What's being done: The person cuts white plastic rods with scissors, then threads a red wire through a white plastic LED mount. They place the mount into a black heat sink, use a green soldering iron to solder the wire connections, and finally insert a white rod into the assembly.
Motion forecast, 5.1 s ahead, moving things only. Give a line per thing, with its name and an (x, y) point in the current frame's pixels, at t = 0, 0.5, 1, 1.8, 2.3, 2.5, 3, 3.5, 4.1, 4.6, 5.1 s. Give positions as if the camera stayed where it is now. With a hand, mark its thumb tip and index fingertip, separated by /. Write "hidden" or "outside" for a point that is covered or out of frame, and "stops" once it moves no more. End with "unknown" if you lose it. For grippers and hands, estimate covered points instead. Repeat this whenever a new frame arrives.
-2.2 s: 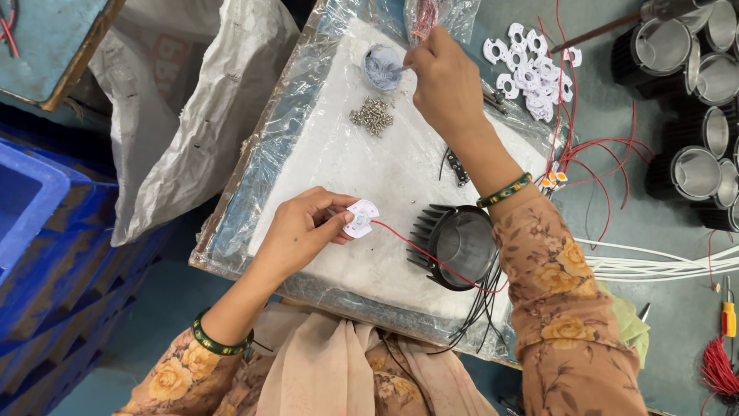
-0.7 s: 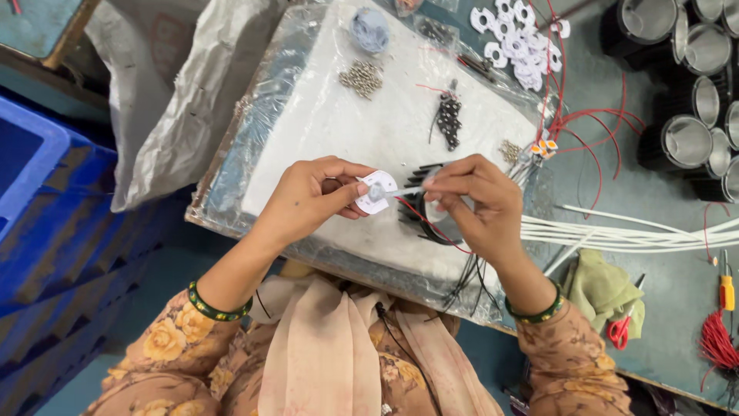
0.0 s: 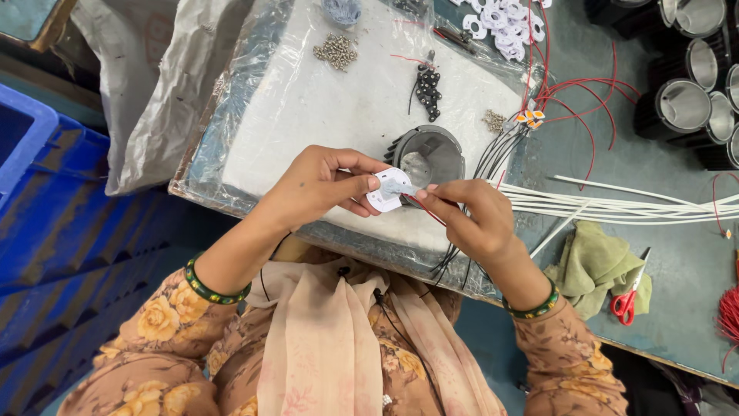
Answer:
white LED mount with red and black wires: (389, 190) (392, 202) (375, 180) (332, 173) (423, 203) (435, 216) (439, 206) (432, 193) (415, 182) stops
small paste applicator stick: (411, 190) (418, 203) hidden hidden hidden hidden hidden hidden hidden hidden hidden
left hand: (374, 179)/(389, 171) (379, 193)/(394, 186) (363, 172)/(374, 166) (319, 165)/(331, 159) (410, 196)/(422, 182) (427, 213)/(439, 197) (417, 202)/(433, 191) (418, 194)/(426, 183) (390, 189)/(397, 189) (392, 191)/(393, 187) (406, 235)/(408, 190)
right hand: (427, 200)/(422, 193) (439, 212)/(432, 204) (435, 122)/(433, 116) (366, 58)/(368, 28) (443, 230)/(435, 208) (453, 231)/(446, 218) (461, 208)/(454, 201) (452, 197)/(443, 190) (437, 176)/(421, 175) (428, 172)/(421, 168) (473, 206)/(481, 199)

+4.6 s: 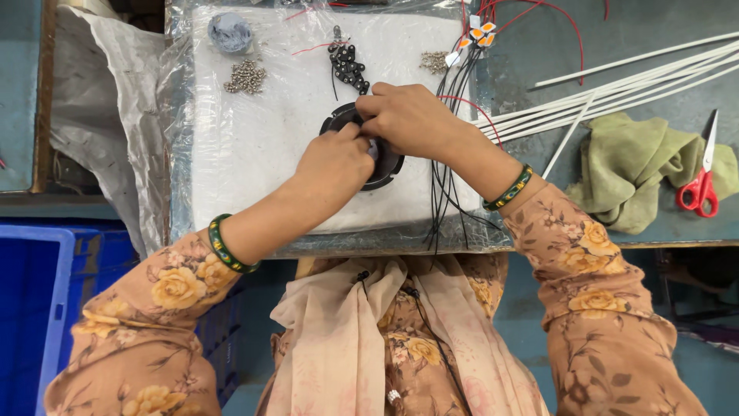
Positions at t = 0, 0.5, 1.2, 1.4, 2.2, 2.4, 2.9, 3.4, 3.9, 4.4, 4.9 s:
left hand: (353, 169)/(354, 165) (375, 207)/(361, 162) (348, 174)/(361, 140) (344, 173)/(359, 141) (346, 176)/(362, 147) (349, 173)/(364, 146) (350, 173)/(363, 146) (345, 175)/(362, 149) (344, 177)/(362, 155) (347, 179)/(364, 158) (348, 180)/(363, 161)
right hand: (381, 135)/(370, 134) (424, 149)/(425, 139) (376, 197)/(401, 122) (377, 197)/(400, 122) (376, 196)/(401, 121) (377, 197)/(401, 122) (377, 197)/(402, 120) (428, 160)/(435, 139) (436, 62)/(436, 54) (435, 74)/(438, 69) (414, 89)/(417, 83)

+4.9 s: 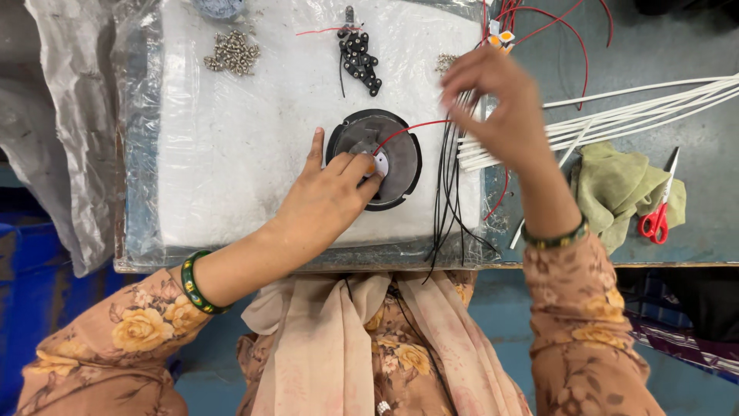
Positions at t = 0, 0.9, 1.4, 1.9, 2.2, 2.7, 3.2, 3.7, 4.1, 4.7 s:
green electric screwdriver: hidden hidden hidden hidden (616, 69) (591, 69) (586, 67) (584, 70) stops
left hand: (353, 198)/(370, 178) (360, 194)/(372, 177) (354, 190)/(369, 172) (353, 195)/(370, 176) (354, 196)/(374, 173) (354, 194)/(374, 172) (353, 194)/(374, 172) (353, 193)/(375, 166) stops
right hand: (441, 111)/(446, 106) (388, 145)/(391, 140) unknown

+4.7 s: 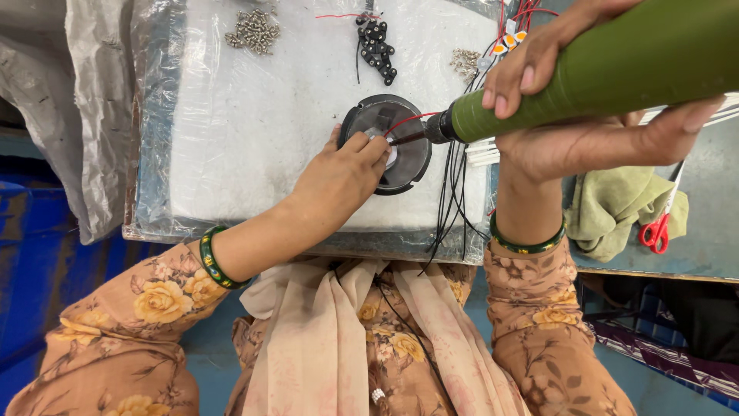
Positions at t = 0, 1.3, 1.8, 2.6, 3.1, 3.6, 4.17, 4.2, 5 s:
green electric screwdriver: (600, 65) (569, 74) (553, 69) (561, 70) (566, 73) (576, 79) (588, 82) (588, 82) (575, 92)
right hand: (720, 130)/(593, 18) (710, 128)/(574, 10) (673, 141)/(552, 5) (680, 142)/(552, 33) (679, 142)/(549, 48) (705, 160)/(559, 63) (722, 160)/(570, 60) (720, 161)/(571, 57) (695, 172)/(584, 18)

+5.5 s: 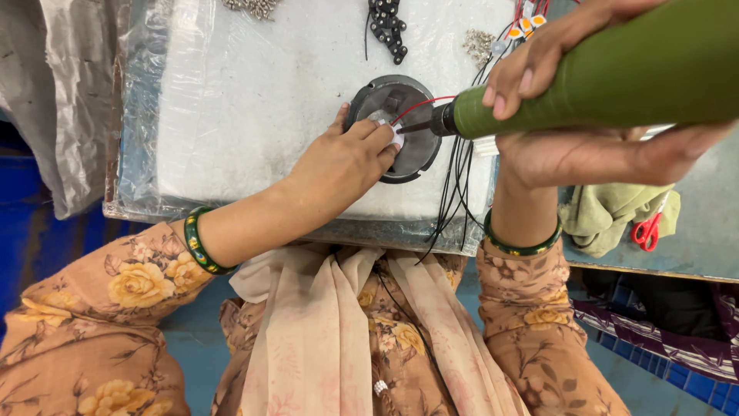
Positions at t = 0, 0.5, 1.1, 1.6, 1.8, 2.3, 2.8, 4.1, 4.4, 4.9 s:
green electric screwdriver: (600, 79) (670, 116) (738, 249) (728, 259) (722, 242) (693, 178) (673, 186) (663, 197) (662, 200) (656, 202)
left hand: (372, 166)/(393, 144) (371, 174)/(396, 144) (449, 55)/(456, 42) (451, 39)/(457, 34) (425, 79)/(425, 69) (346, 131)/(347, 130) (342, 138)/(346, 134) (358, 129)/(356, 128) (355, 132)/(356, 128) (358, 128)/(357, 122)
right hand: (724, 173)/(618, 0) outside outside/(699, 211) outside/(665, 215) outside/(665, 203) outside/(669, 141) outside/(669, 144) outside/(679, 158) outside/(675, 151) outside/(680, 159)

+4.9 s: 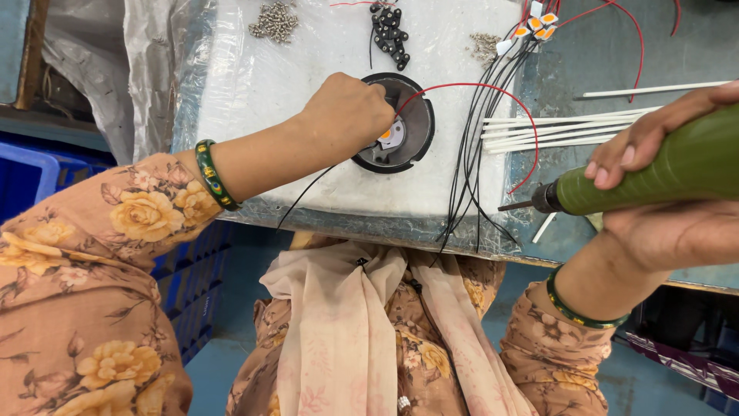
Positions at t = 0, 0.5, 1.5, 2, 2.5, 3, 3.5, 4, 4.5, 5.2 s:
green electric screwdriver: (667, 168) (666, 168) (682, 179) (694, 126) (572, 7) (554, 12) (527, 12) outside (607, 1) outside
left hand: (365, 127)/(364, 122) (364, 125)/(363, 121) (372, 115)/(396, 90) (340, 196)/(357, 133) (358, 168)/(355, 141) (357, 168)/(351, 142) (359, 171)/(358, 140) (357, 169)/(357, 139) (360, 171)/(369, 136) (363, 168)/(370, 136)
right hand: outside/(694, 118) outside/(693, 124) outside/(696, 141) outside (697, 60)/outside (670, 57)/outside (608, 57)/outside (485, 43)/outside (724, 51)/outside (677, 15)/outside

